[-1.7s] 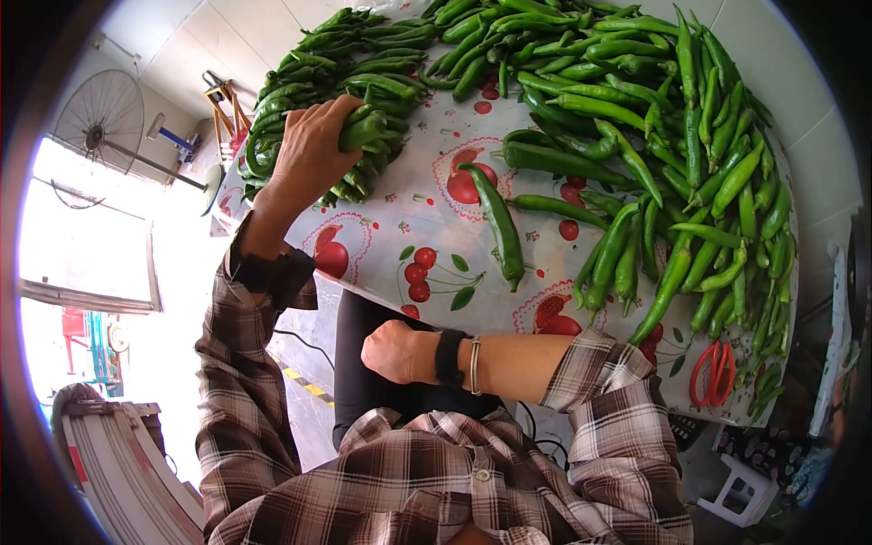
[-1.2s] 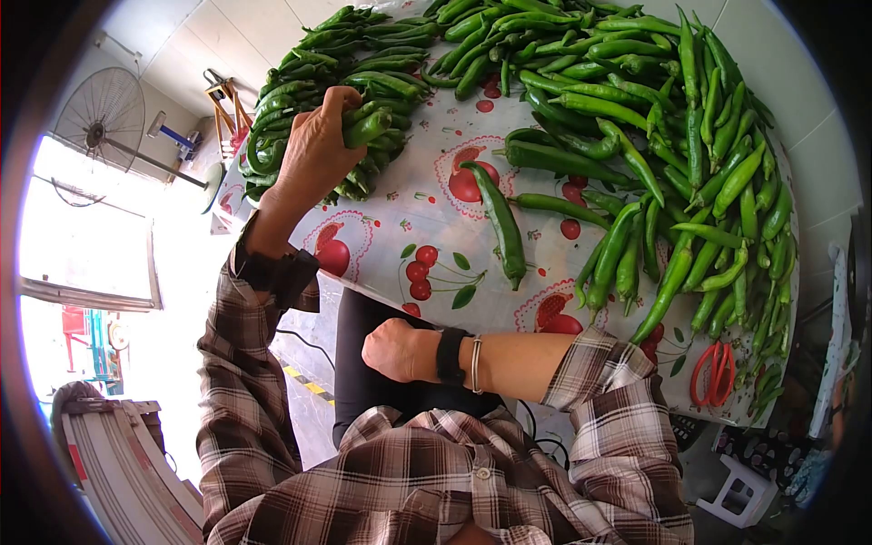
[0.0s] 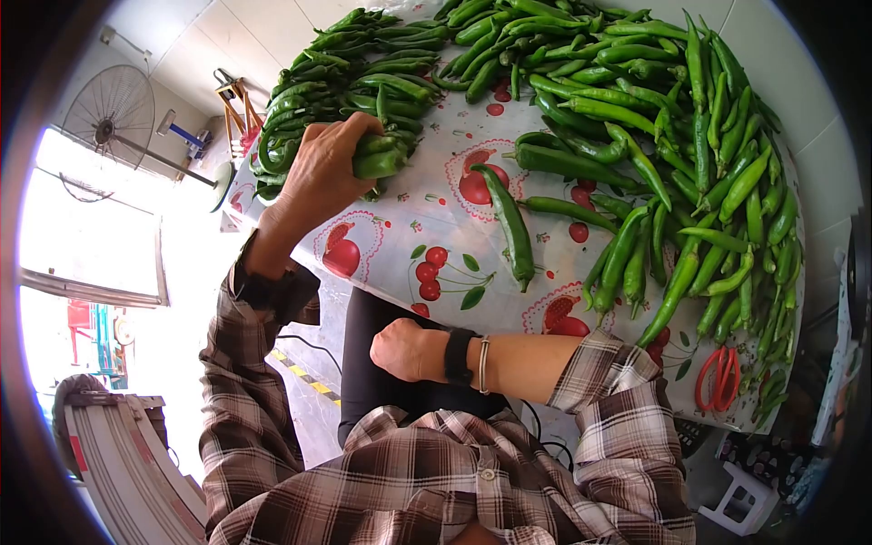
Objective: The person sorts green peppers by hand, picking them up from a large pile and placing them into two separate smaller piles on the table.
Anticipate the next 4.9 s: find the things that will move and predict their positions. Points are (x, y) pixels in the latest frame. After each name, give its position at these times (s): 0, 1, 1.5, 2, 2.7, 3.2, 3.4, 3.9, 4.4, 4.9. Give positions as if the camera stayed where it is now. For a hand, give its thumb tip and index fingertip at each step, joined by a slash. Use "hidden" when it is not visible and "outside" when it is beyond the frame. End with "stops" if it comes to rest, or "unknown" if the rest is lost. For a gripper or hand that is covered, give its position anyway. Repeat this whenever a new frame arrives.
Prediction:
bunch of green peppers: (373, 157) (444, 206) stops
left hand: (371, 172)/(377, 131) (440, 210)/(451, 177) (439, 213)/(450, 176) (440, 213)/(449, 175) (444, 214)/(449, 175) (442, 215)/(449, 175) (442, 215)/(449, 175) stops

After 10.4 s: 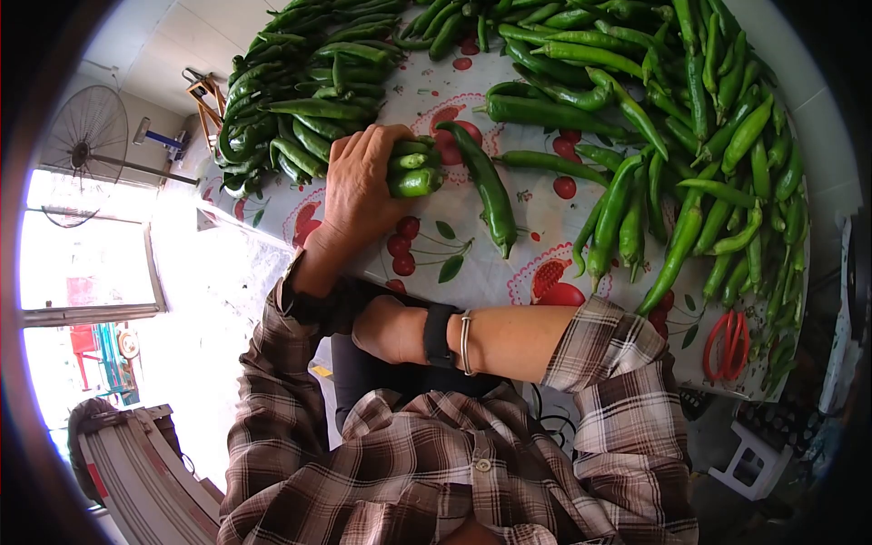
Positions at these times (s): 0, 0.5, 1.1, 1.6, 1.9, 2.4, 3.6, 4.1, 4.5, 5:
bunch of green peppers: (407, 170) (407, 171) (408, 172) (407, 171) (406, 169) (409, 163) (393, 144) stops
left hand: (418, 180)/(411, 137) (416, 181)/(409, 137) (421, 182)/(409, 138) (419, 182)/(409, 137) (418, 180)/(411, 134) (412, 178)/(408, 131) (402, 165)/(385, 120) stops

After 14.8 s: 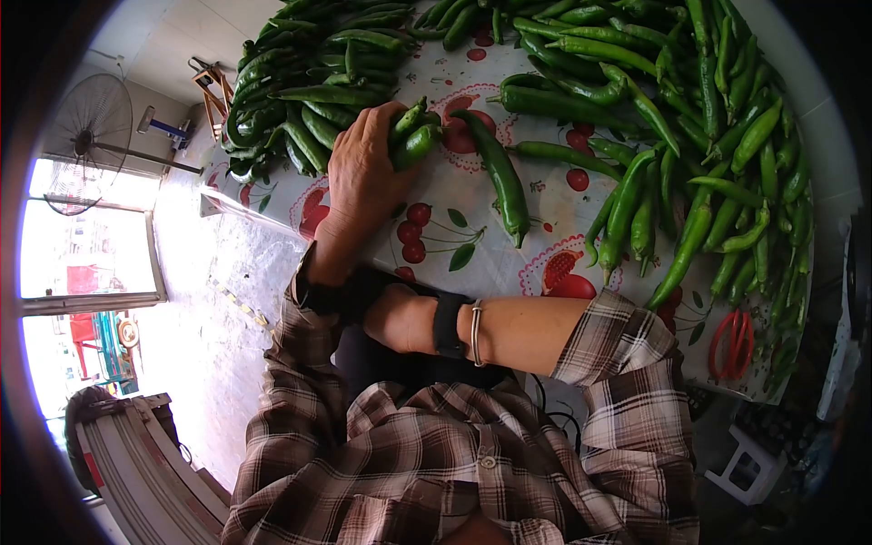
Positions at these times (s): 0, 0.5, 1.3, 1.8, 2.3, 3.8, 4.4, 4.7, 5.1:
right hand: (374, 323)/(371, 317) (380, 325)/(377, 320) (379, 326)/(375, 322) (383, 327)/(379, 324) stops

